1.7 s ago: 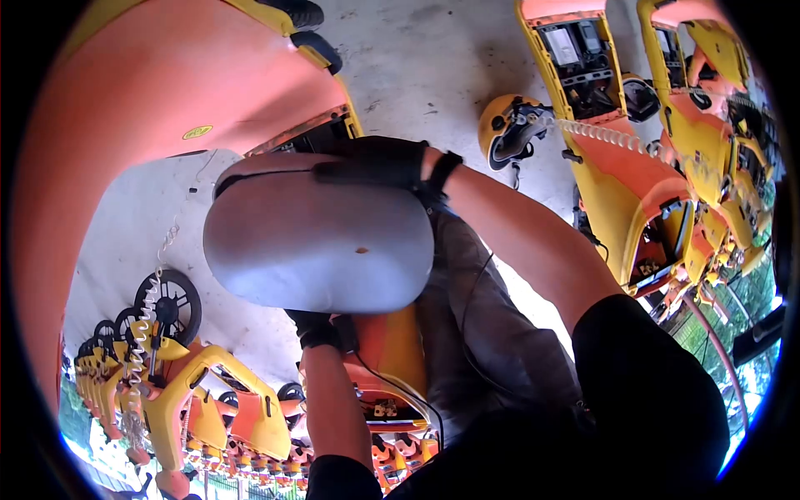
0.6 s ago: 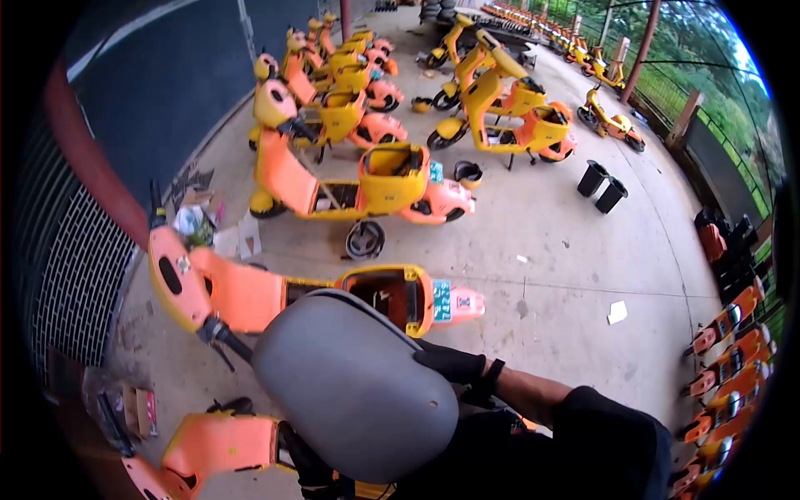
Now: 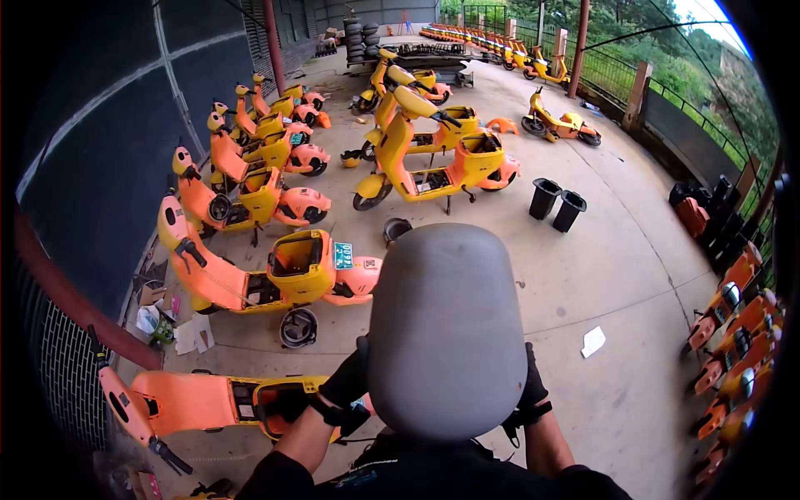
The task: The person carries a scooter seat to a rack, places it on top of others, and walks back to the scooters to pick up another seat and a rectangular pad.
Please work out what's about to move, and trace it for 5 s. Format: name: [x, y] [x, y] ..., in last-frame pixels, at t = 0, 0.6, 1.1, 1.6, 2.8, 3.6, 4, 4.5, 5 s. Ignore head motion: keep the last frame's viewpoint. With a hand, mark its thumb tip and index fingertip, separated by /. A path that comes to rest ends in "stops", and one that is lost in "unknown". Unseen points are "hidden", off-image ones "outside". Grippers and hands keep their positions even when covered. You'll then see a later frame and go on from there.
stack of grey scooter seats: [448, 330] [579, 221] [540, 163] [421, 144] [332, 100] [336, 87] [340, 79] [343, 77] [335, 71]
left hand: [367, 335]/[395, 336] [536, 188]/[540, 191] [515, 151]/[504, 152] [399, 153]/[404, 156] [314, 93]/[318, 100] [323, 82]/[328, 85] [327, 77]/[329, 80] [330, 74]/[335, 80] [325, 72]/[329, 76]
right hand: [529, 342]/[499, 341] [620, 271]/[609, 264] [577, 192]/[569, 193] [453, 134]/[440, 143] [359, 102]/[349, 106] [356, 86]/[351, 90] [356, 76]/[354, 80] [357, 74]/[353, 78] [346, 66]/[343, 70]

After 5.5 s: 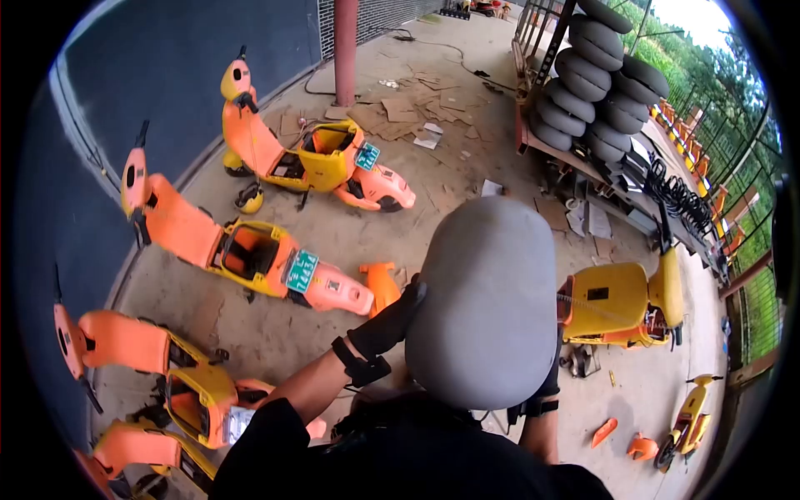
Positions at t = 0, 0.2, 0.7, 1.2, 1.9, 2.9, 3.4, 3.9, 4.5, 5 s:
stack of grey scooter seats: [482, 302] [477, 234] [477, 114] [483, 77] [483, 43] [531, 38] [540, 43] [545, 52] [551, 64] [550, 65]
left hand: [417, 283]/[439, 283] [415, 213]/[440, 223] [436, 102]/[450, 113] [453, 57]/[463, 67] [462, 34]/[468, 42] [521, 28]/[528, 34] [529, 36]/[534, 42] [522, 43]/[524, 46] [536, 55]/[535, 61] [538, 59]/[538, 63]
right hand: [560, 330]/[532, 318] [554, 261]/[528, 255] [530, 126]/[512, 129] [506, 100]/[509, 97] [503, 52]/[501, 53] [544, 46]/[544, 48] [551, 49]/[551, 55] [553, 48]/[553, 50] [544, 73]/[540, 76] [535, 69]/[538, 73]

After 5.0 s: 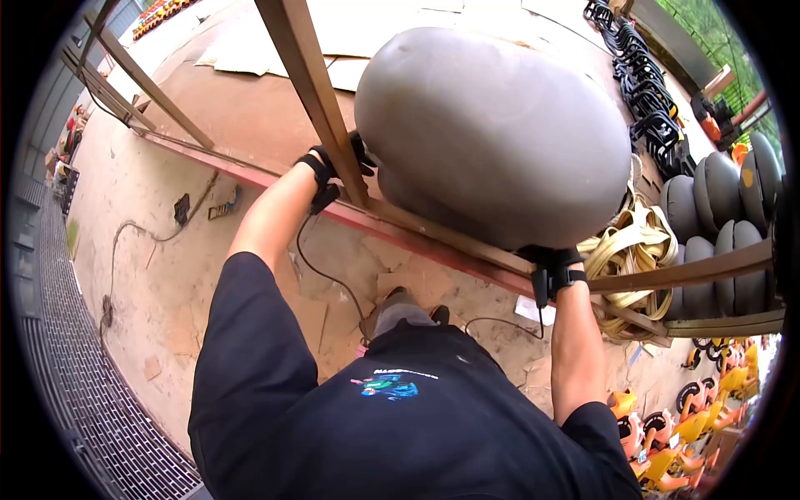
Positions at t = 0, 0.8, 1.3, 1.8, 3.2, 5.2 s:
stack of grey scooter seats: [491, 137] [452, 115] [446, 92] [413, 99] [427, 103] [414, 97]
grey scooter seat: [438, 219] [420, 201] [394, 174] [394, 174] [413, 192] [436, 194]
left hand: [372, 137]/[381, 141] [342, 130]/[353, 136] [325, 77]/[343, 73] [289, 56]/[328, 61] [338, 133]/[349, 131] [305, 58]/[325, 53]
right hand: [531, 232]/[529, 218] [490, 206]/[487, 196] [568, 120]/[554, 105] [529, 132]/[530, 106] [479, 184]/[484, 178] [519, 144]/[527, 117]

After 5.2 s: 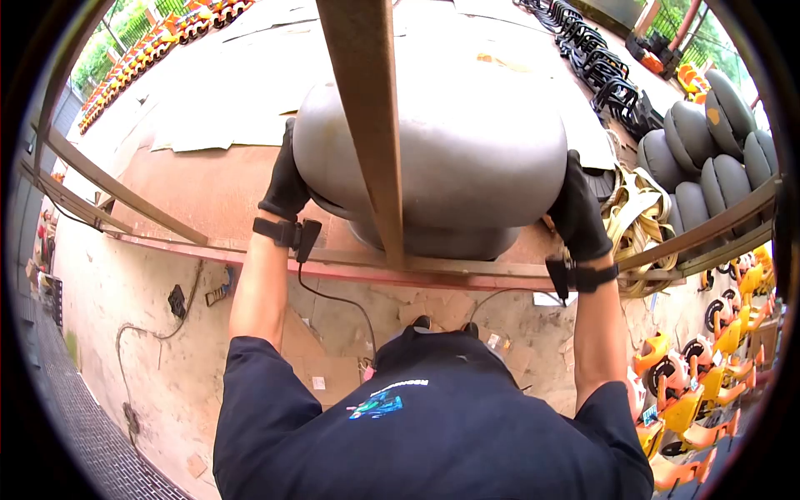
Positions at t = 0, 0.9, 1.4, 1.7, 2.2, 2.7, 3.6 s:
stack of grey scooter seats: [431, 147] [446, 128] [446, 128] [446, 128] hidden hidden hidden
left hand: [301, 127]/[319, 116] [385, 340]/[390, 342] [558, 359]/[547, 354] [622, 358]/[614, 353] [693, 337]/[687, 336] [698, 284]/[696, 283] [718, 236]/[713, 236]
right hand: [551, 176]/[549, 147] [580, 324]/[573, 309] [602, 431]/[602, 429] [621, 433]/[620, 430] [692, 388]/[689, 387] [723, 345]/[721, 345] [729, 277]/[728, 278]

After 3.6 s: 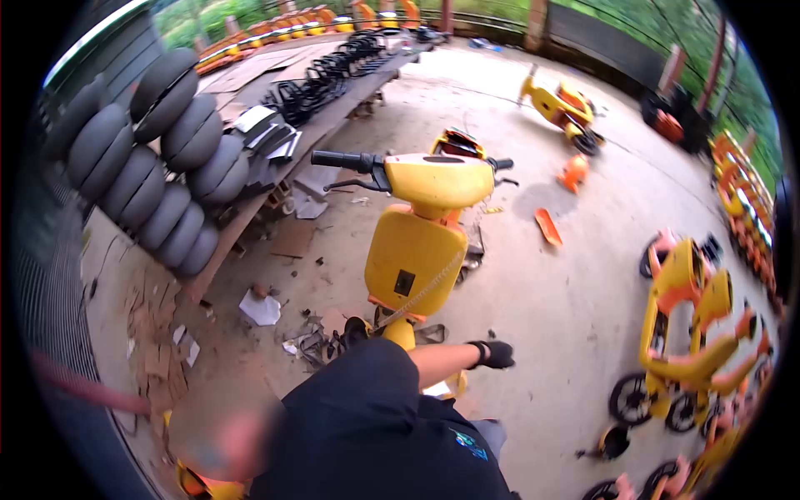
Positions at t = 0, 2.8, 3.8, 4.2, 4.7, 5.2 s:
left hand: [509, 361]/[500, 357] [654, 160]/[653, 159] [726, 198]/[724, 199] [718, 205]/[717, 205] [756, 252]/[755, 252] [751, 264]/[749, 264]
right hand: [547, 474]/[542, 474] [717, 188]/[715, 190] [735, 234]/[734, 236] [751, 247]/[750, 248] [746, 269]/[744, 268] [762, 311]/[761, 313]

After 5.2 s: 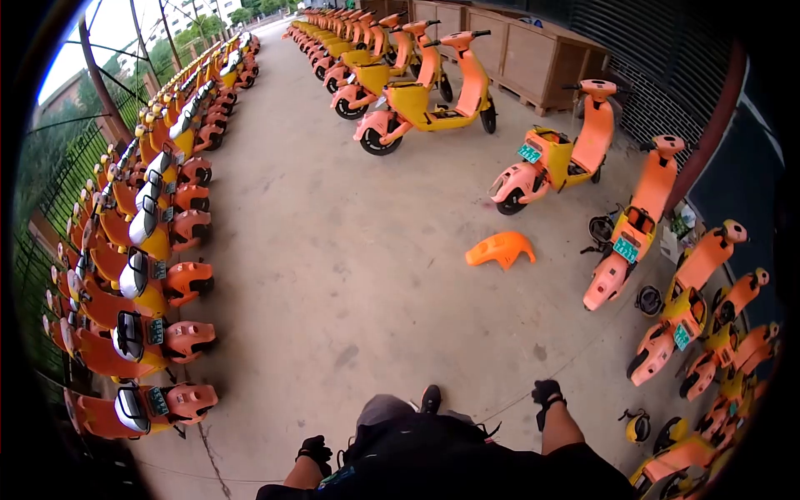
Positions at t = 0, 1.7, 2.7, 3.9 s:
left hand: [321, 433]/[324, 438] [298, 191]/[297, 194] [277, 113]/[279, 117] [273, 85]/[274, 87]
right hand: [527, 390]/[532, 390] [367, 119]/[369, 119] [332, 69]/[331, 70] [311, 57]/[312, 57]

